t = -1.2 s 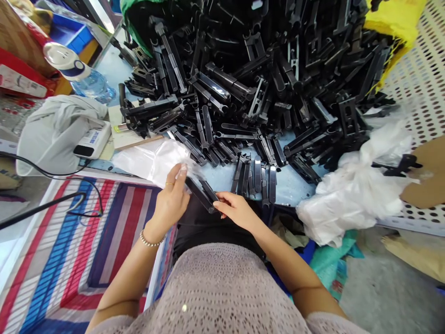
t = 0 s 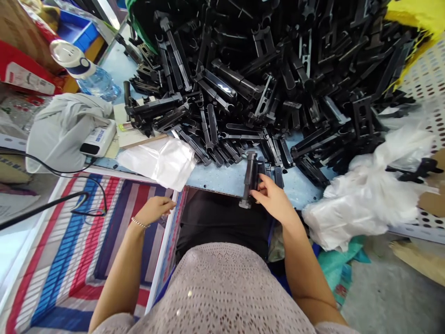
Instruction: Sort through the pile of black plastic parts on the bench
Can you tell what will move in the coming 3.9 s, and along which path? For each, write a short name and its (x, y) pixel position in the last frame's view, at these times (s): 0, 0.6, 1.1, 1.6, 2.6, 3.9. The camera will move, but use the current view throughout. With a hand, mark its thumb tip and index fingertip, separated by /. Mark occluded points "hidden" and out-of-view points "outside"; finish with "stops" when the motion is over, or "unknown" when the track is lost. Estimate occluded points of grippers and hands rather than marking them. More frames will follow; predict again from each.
black plastic part set: (249, 180) (206, 172) (200, 169) (204, 191) hidden hidden
black plastic part set: (263, 173) (263, 173) (263, 173) (263, 173) (249, 168) (187, 159)
small clear plastic bag: hidden (177, 165) (179, 172) (187, 173) hidden hidden
left hand: (179, 198)/(176, 205) (175, 166)/(174, 166) (179, 171)/(175, 171) (183, 189)/(194, 173) (180, 206)/(170, 213) (174, 170)/(172, 170)
right hand: (250, 191)/(253, 175) (207, 188)/(203, 178) (205, 180)/(203, 177) (210, 198)/(206, 196) (262, 173)/(259, 166) (199, 175)/(194, 177)

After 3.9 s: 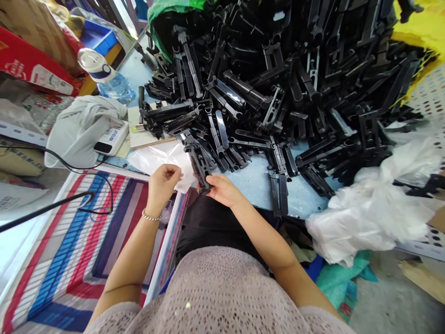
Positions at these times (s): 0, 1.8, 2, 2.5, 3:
black plastic part set: (198, 162) (168, 211) hidden hidden hidden
black plastic part set: (279, 194) (278, 194) (278, 194) (240, 175) (188, 187)
small clear plastic bag: (181, 173) (165, 213) hidden hidden hidden
left hand: (181, 172)/(179, 171) (172, 213)/(169, 216) (185, 195)/(184, 196) (180, 166)/(177, 168) (167, 170)/(171, 159)
right hand: (206, 178)/(200, 180) (293, 192)/(276, 180) (293, 186)/(278, 182) (246, 193)/(241, 187) (198, 186)/(195, 199)

